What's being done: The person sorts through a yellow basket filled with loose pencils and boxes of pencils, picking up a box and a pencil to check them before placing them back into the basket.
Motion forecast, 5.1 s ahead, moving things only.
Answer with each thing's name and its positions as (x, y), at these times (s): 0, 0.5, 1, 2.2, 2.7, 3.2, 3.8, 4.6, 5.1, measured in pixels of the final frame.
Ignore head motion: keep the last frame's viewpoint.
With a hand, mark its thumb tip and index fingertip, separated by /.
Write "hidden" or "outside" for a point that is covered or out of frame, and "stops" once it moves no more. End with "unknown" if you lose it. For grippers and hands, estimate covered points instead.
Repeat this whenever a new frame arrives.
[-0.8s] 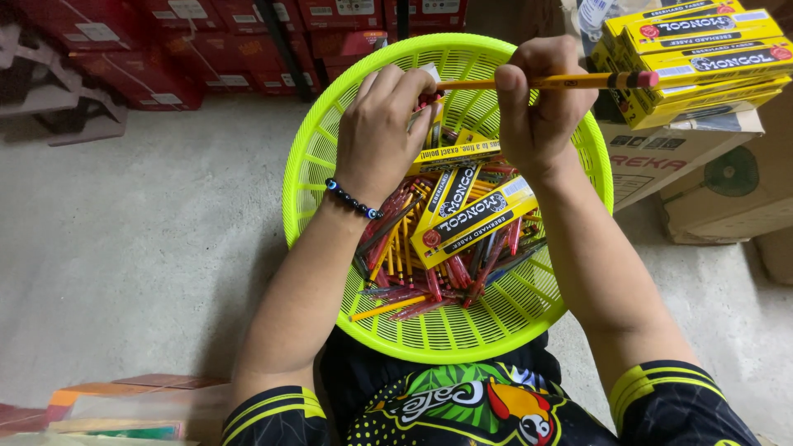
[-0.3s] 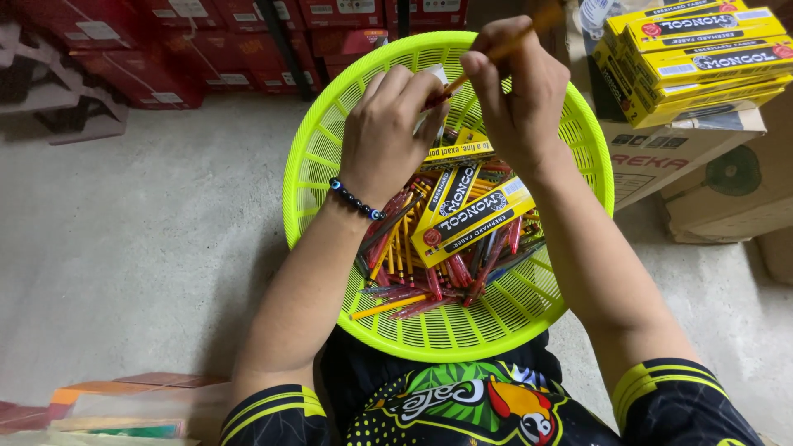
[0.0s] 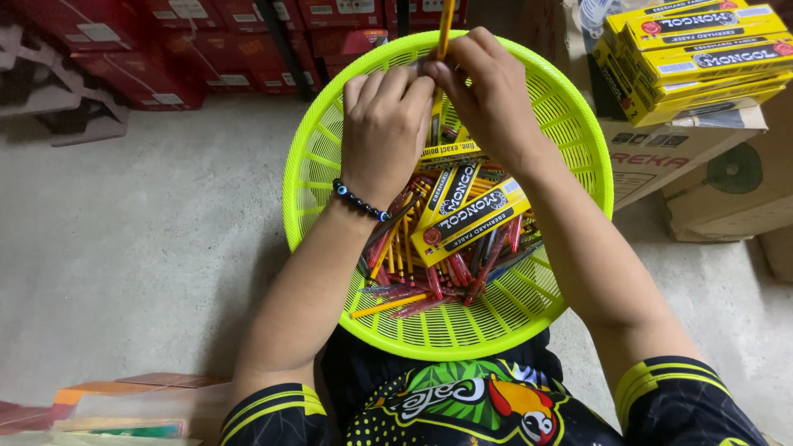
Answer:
yellow Mongol pencil box: (436, 118) (429, 107) stops
left hand: (432, 95)/(430, 79) (422, 85)/(415, 36) (402, 85)/(410, 66) (392, 65)/(396, 38) (393, 70)/(393, 43) (392, 75)/(400, 56) (392, 75)/(399, 58) (403, 78)/(408, 61) (410, 73)/(411, 60)
right hand: (432, 66)/(442, 55) (448, 53)/(454, 15) (436, 69)/(454, 24) (440, 57)/(454, 50) (434, 67)/(441, 57) (430, 75)/(432, 61) (428, 77)/(432, 63) (437, 61)/(440, 64) (433, 62)/(449, 38)

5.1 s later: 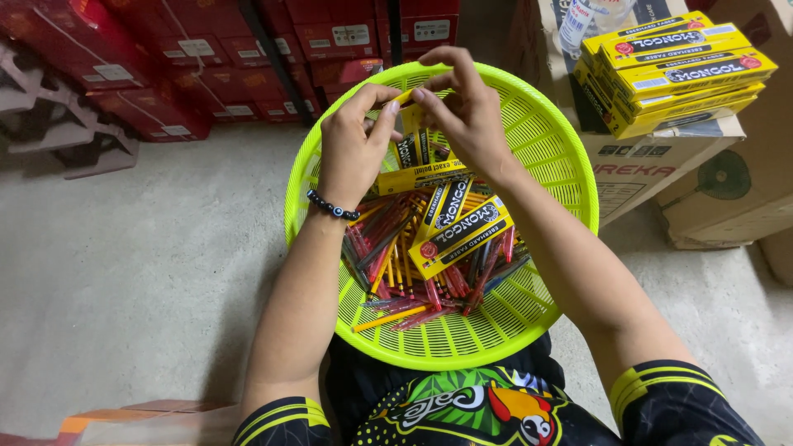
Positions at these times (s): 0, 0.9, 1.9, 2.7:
left hand: (395, 104)/(396, 92) (396, 102)/(396, 97) (405, 113)/(415, 97) (401, 110)/(405, 96)
right hand: (417, 93)/(431, 70) (419, 89)/(421, 87) stops

